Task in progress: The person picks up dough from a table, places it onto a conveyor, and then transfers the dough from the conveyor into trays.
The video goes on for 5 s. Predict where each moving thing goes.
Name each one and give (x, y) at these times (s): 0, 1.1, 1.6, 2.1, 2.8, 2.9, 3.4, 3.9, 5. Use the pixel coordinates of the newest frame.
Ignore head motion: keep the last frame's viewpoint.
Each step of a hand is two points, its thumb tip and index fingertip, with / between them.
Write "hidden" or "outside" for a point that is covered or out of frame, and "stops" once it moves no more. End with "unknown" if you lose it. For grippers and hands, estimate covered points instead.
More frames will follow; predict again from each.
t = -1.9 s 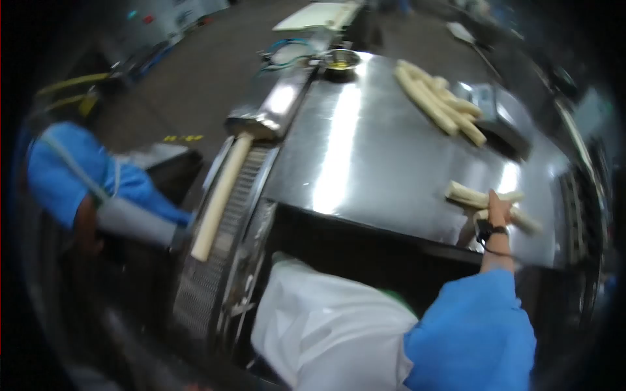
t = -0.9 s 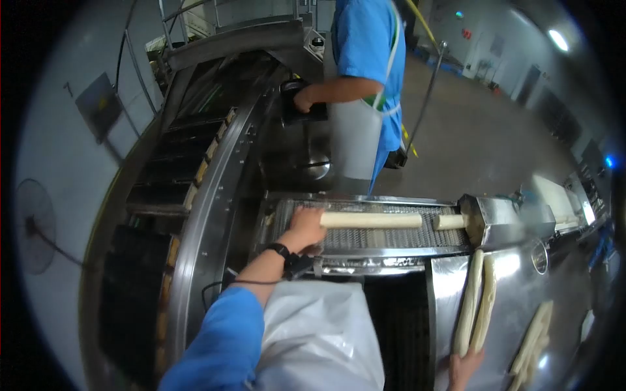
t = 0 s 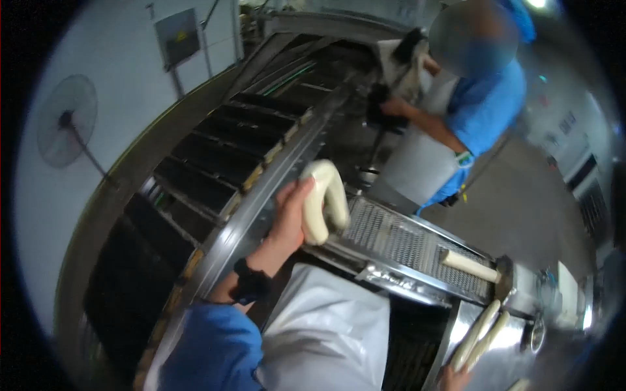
long pale dough log: (488, 339) (461, 292) (225, 147) (211, 155) (211, 155) (211, 155) (211, 155) (211, 155) (210, 63)
long pale dough log: (475, 334) (452, 305) (255, 129) (198, 166) stops
long pale dough log: (321, 181) (175, 213) (187, 190) (188, 189) (182, 187) (182, 187) (182, 186) (179, 182) (182, 140)
long pale dough log: (469, 266) (469, 266) (469, 266) (397, 235) (243, 125) stops
long pale dough log: hidden hidden hidden (455, 253) (455, 253) (455, 253) (438, 239) (263, 81) (265, 107)
left hand: (307, 180)/(316, 181) (188, 202)/(175, 207) (209, 183)/(189, 189) (211, 181)/(192, 188) (207, 181)/(188, 186) (207, 183)/(186, 187) (208, 181)/(187, 187) (204, 182)/(184, 188) (215, 47)/(206, 43)
right hand: (448, 364)/(473, 353) (462, 296)/(463, 282) (328, 124)/(322, 103) (365, 229)/(370, 221) (384, 168)/(391, 139) (409, 214)/(410, 187) (421, 232)/(427, 223) (390, 66)/(397, 52) (446, 209)/(442, 208)

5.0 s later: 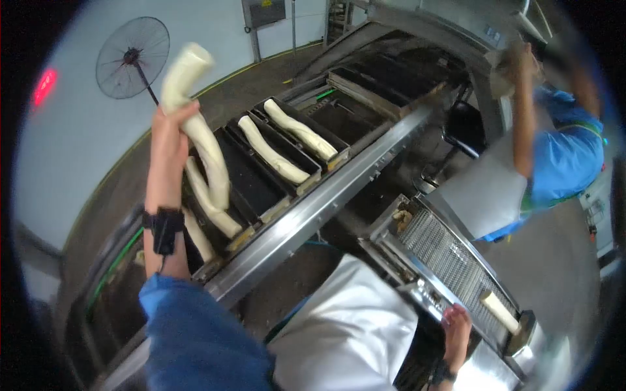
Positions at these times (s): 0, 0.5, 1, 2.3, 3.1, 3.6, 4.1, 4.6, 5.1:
long pale dough log: (194, 125) (248, 165) (251, 140) hidden hidden hidden hidden hidden hidden
long pale dough log: (269, 154) (269, 154) (277, 143) hidden hidden hidden hidden hidden hidden
long pale dough log: (500, 312) (510, 277) (516, 236) (537, 327) (540, 325) (540, 325) (526, 344) (534, 333) (538, 334)
long pale dough log: hidden hidden hidden (537, 267) (534, 248) (530, 261) (518, 340) (523, 332) (529, 332)
left hand: (195, 104)/(187, 93) (252, 154)/(244, 150) (293, 134)/(278, 115) (422, 144)/(426, 137) (424, 141)/(427, 135) stops
right hand: (457, 312)/(456, 306) (484, 260)/(494, 250) (488, 232)/(494, 223) (531, 298)/(543, 305) (503, 230)/(513, 213) (540, 273)/(544, 273) (500, 367)/(511, 375) (519, 339)/(519, 348) (505, 353)/(522, 355)

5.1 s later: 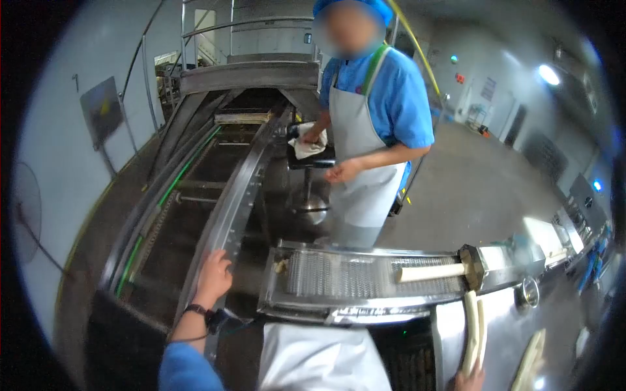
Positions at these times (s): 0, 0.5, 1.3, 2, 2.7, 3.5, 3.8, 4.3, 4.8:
long pale dough log: (482, 338) (485, 339) (493, 327) (489, 328) (488, 330) (485, 327) (485, 328) (484, 325) (469, 314)
long pale dough log: (472, 334) (473, 338) (475, 329) (475, 329) (474, 327) (475, 328) (475, 329) (474, 327) (460, 318)
long pale dough log: (431, 273) (431, 273) (436, 281) (393, 285) (350, 285) (175, 196) (152, 272) stops
left hand: (226, 272)/(229, 265) (248, 272)/(248, 262) (375, 290)/(377, 272) (324, 299)/(323, 281) (323, 311)/(320, 310) (213, 169)/(213, 172) (313, 261)/(310, 247) (274, 289)/(271, 274) (233, 295)/(230, 282)
right hand: (462, 370)/(483, 354) (468, 375)/(477, 370) (465, 367)/(482, 355) (462, 368)/(480, 356) (460, 367)/(481, 355) (463, 365)/(482, 355) (463, 368)/(482, 356) (464, 370)/(482, 358) (461, 342)/(462, 331)

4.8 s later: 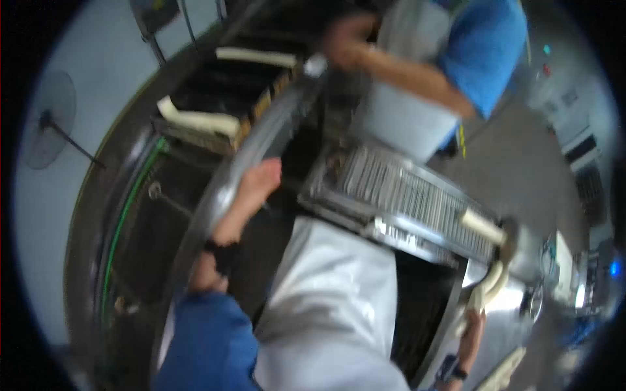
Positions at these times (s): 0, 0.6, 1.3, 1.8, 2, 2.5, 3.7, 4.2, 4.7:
long pale dough log: (496, 286) (273, 29) (226, 106) (223, 117) (216, 114) (202, 126) (173, 131) stops
long pale dough log: (485, 285) (318, 60) (147, 153) stops
long pale dough log: (484, 228) (484, 228) (484, 228) (484, 228) (484, 228) (484, 228) (222, 85) (214, 86) (223, 78)
long pale dough log: hidden hidden hidden (499, 217) (499, 217) (499, 217) (499, 217) (449, 175) (418, 167)
left hand: (277, 178)/(277, 163) (259, 134)/(241, 112) (240, 107)/(226, 98) (253, 96)/(237, 91) (244, 95)/(232, 89) (252, 110)/(229, 103) (229, 86)/(232, 88) (213, 90)/(215, 91) (234, 80)/(235, 79)
right hand: (474, 312)/(478, 301) (470, 44)/(415, 20) (468, 247)/(459, 244) (462, 261)/(456, 256) (462, 252)/(458, 246) (453, 237)/(449, 232) (432, 191)/(433, 184) (423, 176)/(427, 162) (399, 169)/(407, 159)

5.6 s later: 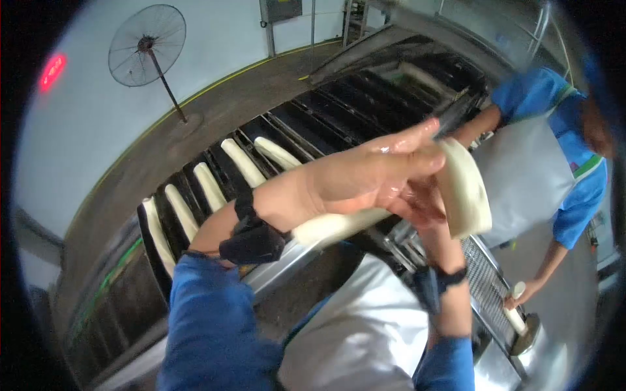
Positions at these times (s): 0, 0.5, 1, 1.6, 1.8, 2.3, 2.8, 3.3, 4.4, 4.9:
long pale dough log: (184, 215) (184, 215) (184, 215) (184, 215) (184, 215) (184, 215) (171, 202) (169, 215) hidden hidden
long pale dough log: (281, 155) (281, 155) (281, 155) (379, 162) (542, 277) hidden hidden hidden hidden hidden
long pale dough log: (430, 191) (497, 342) outside stops
long pale dough log: hidden hidden (530, 307) (530, 307) (530, 307) (530, 307) (513, 294) (507, 281) (485, 368) (479, 378)
left hand: (425, 144)/(437, 132) (239, 172)/(244, 150) (284, 197)/(251, 190) (314, 170)/(310, 163) (313, 158)/(311, 154) (339, 167)/(328, 145) (189, 187)/(177, 180) (141, 225)/(133, 216) (328, 147)/(328, 135) unknown
right hand: (432, 173)/(424, 153) (544, 363)/(548, 360) (420, 238)/(423, 208) (411, 186)/(419, 169) (557, 300)/(561, 279) (548, 338)/(559, 334) (492, 273)/(500, 260) (490, 262)/(496, 256) outside unknown

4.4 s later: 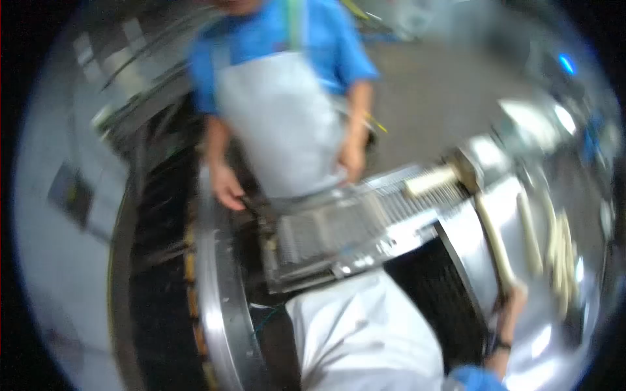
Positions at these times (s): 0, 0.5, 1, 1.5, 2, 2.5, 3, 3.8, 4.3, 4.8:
long pale dough log: (529, 233) (541, 237) (552, 241) (552, 241) (552, 241) (552, 241) (552, 241) (552, 241) (552, 241) hidden
long pale dough log: (496, 244) (505, 253) (505, 252) (513, 236) (509, 239) (503, 242) (506, 240) (491, 240) stops
long pale dough log: hidden hidden hidden (441, 176) (441, 176) (441, 176) (441, 176) (397, 192) (467, 272) (342, 301)

